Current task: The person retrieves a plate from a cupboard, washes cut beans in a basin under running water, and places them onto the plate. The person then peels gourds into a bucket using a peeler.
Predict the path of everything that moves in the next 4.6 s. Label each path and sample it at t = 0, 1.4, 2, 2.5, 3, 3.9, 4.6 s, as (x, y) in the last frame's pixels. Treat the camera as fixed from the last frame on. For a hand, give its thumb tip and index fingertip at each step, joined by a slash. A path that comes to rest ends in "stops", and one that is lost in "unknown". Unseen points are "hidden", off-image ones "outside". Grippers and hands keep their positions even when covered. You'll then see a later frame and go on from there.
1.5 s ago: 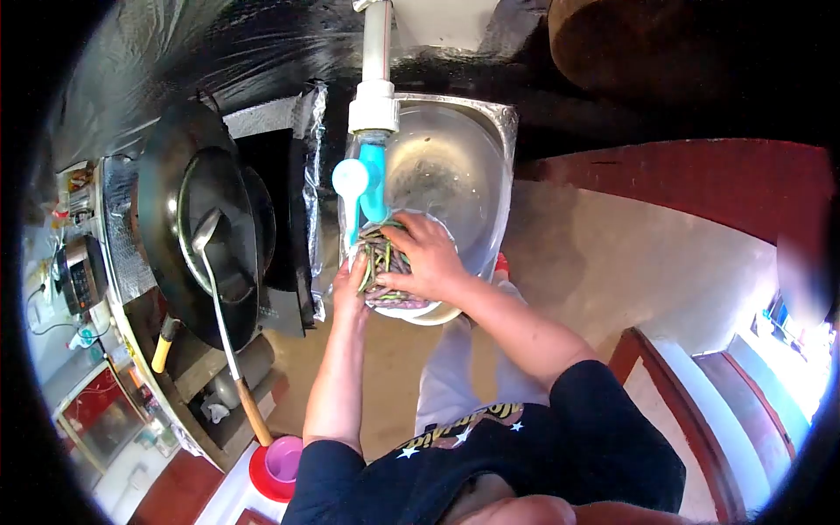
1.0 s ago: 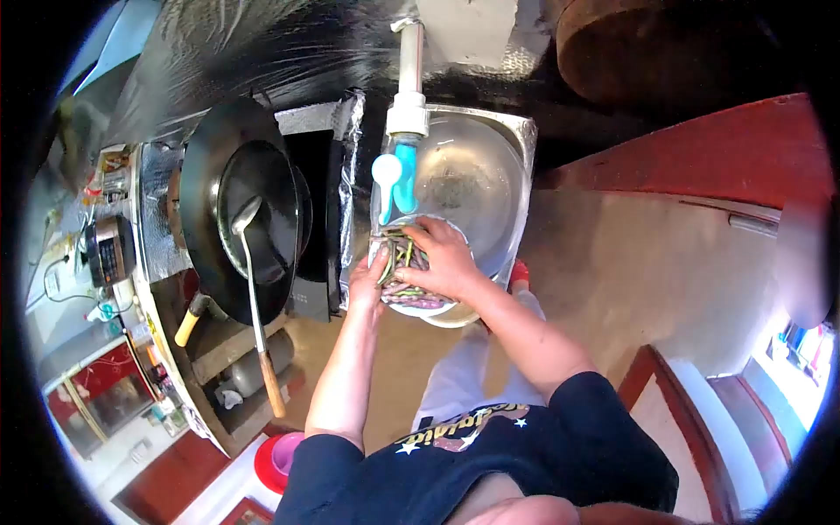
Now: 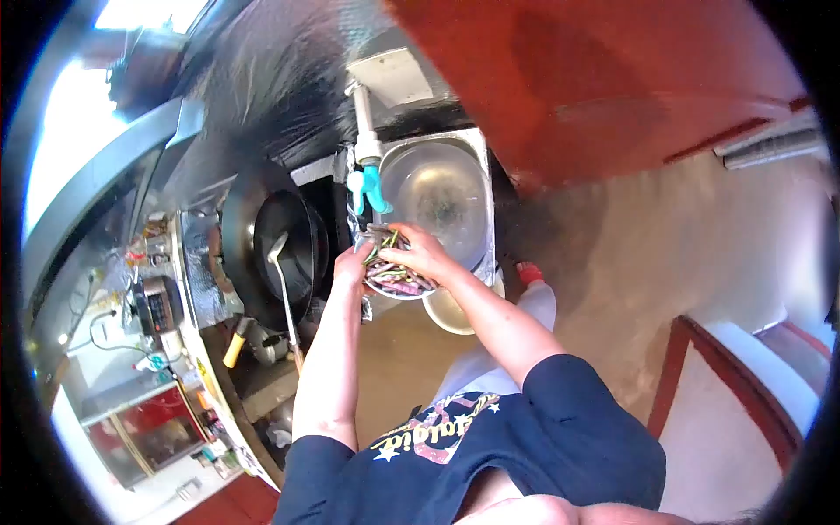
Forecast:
white plate of cut beans: (398, 262) (396, 259) (409, 273) (401, 277) (408, 275) (395, 297) (394, 295)
left hand: (369, 240)/(375, 242) (369, 230)/(371, 237) (377, 258)/(380, 257) (376, 281)/(385, 270) (375, 285)/(384, 277) (365, 305)/(374, 295) (367, 304)/(377, 292)
right hand: (384, 256)/(392, 228) (384, 247)/(392, 224) (389, 268)/(395, 241) (379, 303)/(368, 263) (419, 205)/(415, 193) (438, 222)/(438, 217) (386, 250)/(385, 245)

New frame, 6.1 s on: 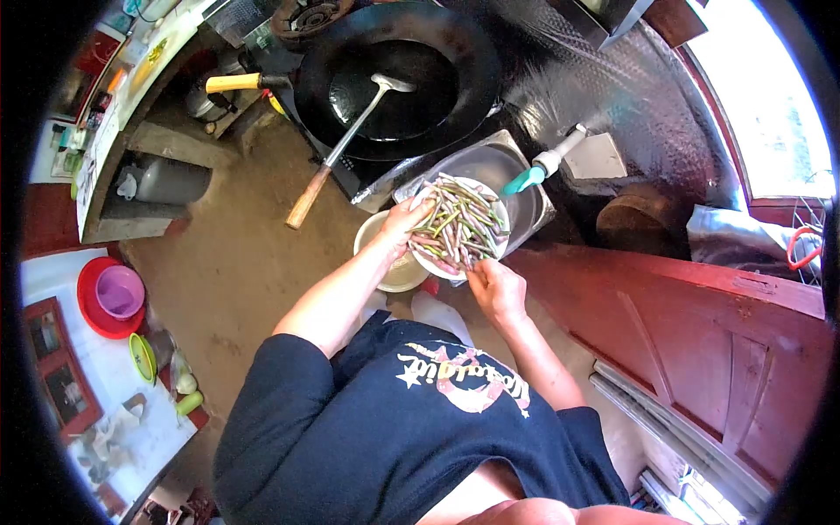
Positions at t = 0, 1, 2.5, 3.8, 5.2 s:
white plate of cut beans: (457, 227) (457, 238) (482, 224) (481, 227) (461, 216)
left hand: (430, 201)/(437, 200) (438, 208)/(443, 205) (444, 194)/(455, 198) (451, 189)/(464, 196) (415, 190)/(429, 192)
right hand: (471, 274)/(482, 273) (448, 180)/(430, 171) (446, 237)/(446, 228) (488, 173)/(480, 168) (433, 292)/(424, 273)

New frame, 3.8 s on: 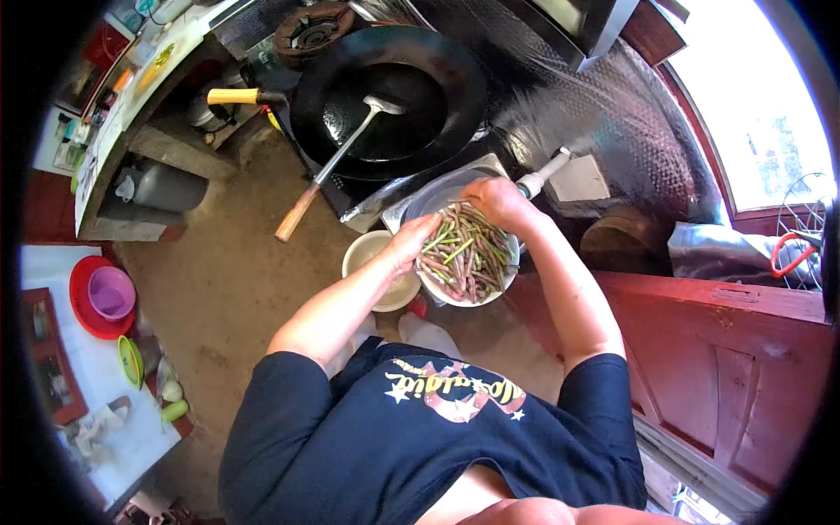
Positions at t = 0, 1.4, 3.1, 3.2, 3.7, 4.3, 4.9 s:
white plate of cut beans: (466, 253) (447, 242) (386, 269) (386, 270) (259, 241) (186, 153) (153, 77)
left hand: (439, 216)/(451, 222) (404, 216)/(418, 218) (344, 257)/(356, 256) (345, 258)/(359, 255) (217, 247)/(231, 238) (154, 166)/(166, 159) (136, 84)/(145, 81)
right hand: (474, 201)/(467, 196) (417, 314)/(409, 296) (488, 254)/(491, 246) (483, 272)/(485, 264) (256, 235)/(251, 229) (197, 104)/(197, 101) (164, 64)/(169, 61)

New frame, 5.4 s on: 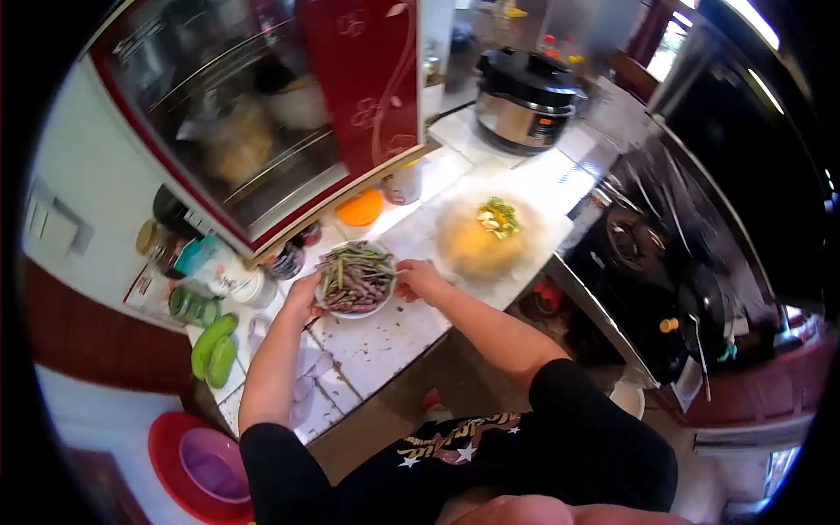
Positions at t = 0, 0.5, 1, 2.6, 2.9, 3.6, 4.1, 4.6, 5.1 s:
long green gourd: (207, 341) (207, 341) (195, 347) hidden hidden (604, 405) (593, 437) (633, 449) (599, 464)
white plastic colander: (629, 416) (629, 416) (629, 416) (629, 416) (629, 416) (629, 416) (625, 410) (667, 430) (718, 400)
left hand: (320, 270)/(329, 275) (274, 298)/(275, 298) (229, 319)/(228, 317) unknown
right hand: (402, 276)/(396, 270) (411, 287)/(406, 281) (396, 334)/(389, 332) unknown

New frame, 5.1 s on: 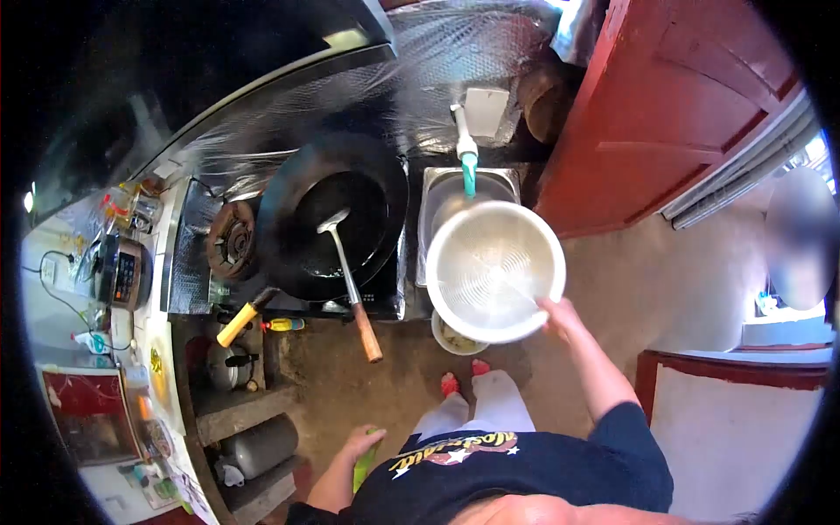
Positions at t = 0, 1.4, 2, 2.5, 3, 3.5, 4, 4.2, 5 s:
long green gourd: (362, 463) (437, 480) outside outside outside outside outside outside hidden
white plastic colander: (495, 272) (455, 229) stops
left hand: (385, 434)/(382, 436) (396, 465)/(390, 460) outside outside outside outside unknown
right hand: (540, 300)/(537, 306) (467, 431)/(434, 421) outside outside outside unknown

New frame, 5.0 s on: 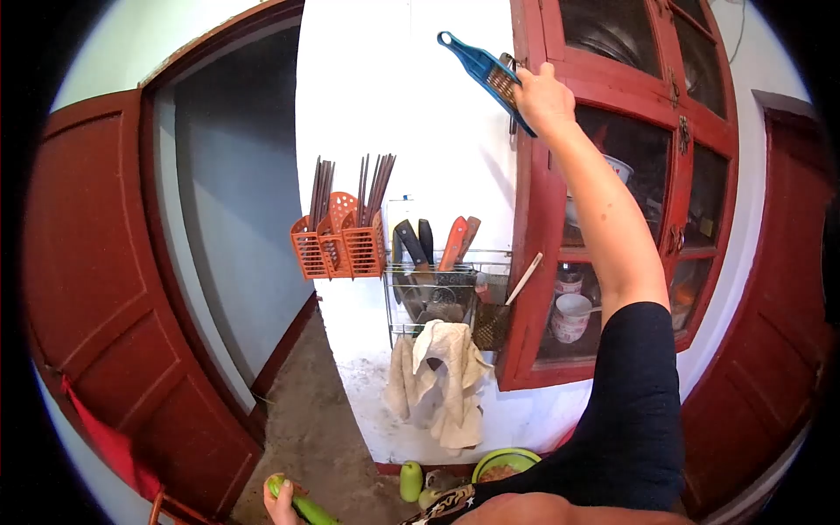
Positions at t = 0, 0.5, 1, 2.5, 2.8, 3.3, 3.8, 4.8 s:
long green gourd: (312, 512) (311, 515) (339, 453) (289, 483) (305, 504) outside outside outside
blue grater: (492, 79) (495, 48) (356, 303) (498, 130) hidden hidden hidden hidden
metal peeler with wooden handle: (508, 66) (487, 55) (321, 367) (277, 431) (286, 455) (302, 510) outside hidden
left hand: (298, 501)/(284, 481) (290, 494)/(281, 479) (319, 423)/(324, 388) (264, 449)/(260, 436) (278, 473)/(273, 461) outside unknown
right hand: (518, 87)/(521, 84) (517, 61)/(517, 52) (406, 306)/(393, 288) (513, 150)/(518, 130) (366, 438)/(351, 423) (296, 503)/(292, 506) outside outside

